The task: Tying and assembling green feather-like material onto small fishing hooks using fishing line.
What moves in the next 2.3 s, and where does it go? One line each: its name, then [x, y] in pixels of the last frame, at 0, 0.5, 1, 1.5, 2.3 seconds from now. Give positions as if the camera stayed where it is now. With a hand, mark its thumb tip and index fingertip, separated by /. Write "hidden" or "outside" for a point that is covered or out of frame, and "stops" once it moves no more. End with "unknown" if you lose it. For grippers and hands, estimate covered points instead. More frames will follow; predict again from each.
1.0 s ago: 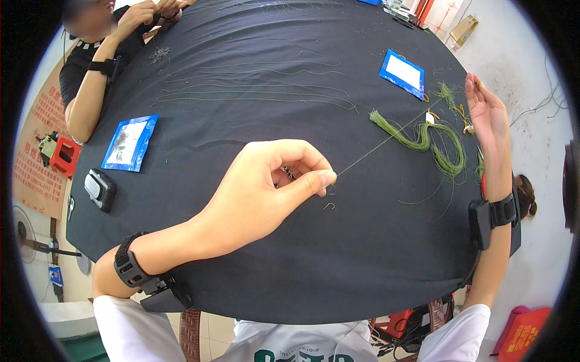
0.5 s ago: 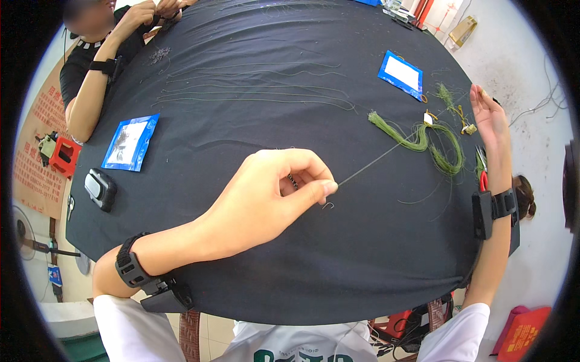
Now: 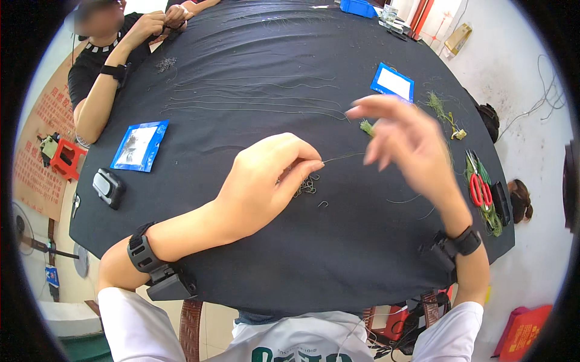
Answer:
single green fishing line strand: [352, 156] [344, 178] [345, 185] [373, 157] [373, 157]
small metal fishing hook: [322, 165] [337, 180] [339, 190] [335, 197] [337, 191]
left hand: [313, 165]/[313, 160] [322, 180]/[330, 173] [324, 190]/[331, 182] [327, 198]/[330, 185] [317, 188]/[324, 182]
right hand: [386, 124]/[370, 115] [347, 180]/[339, 184] [348, 188]/[338, 187] [345, 193]/[339, 195] [346, 195]/[335, 194]

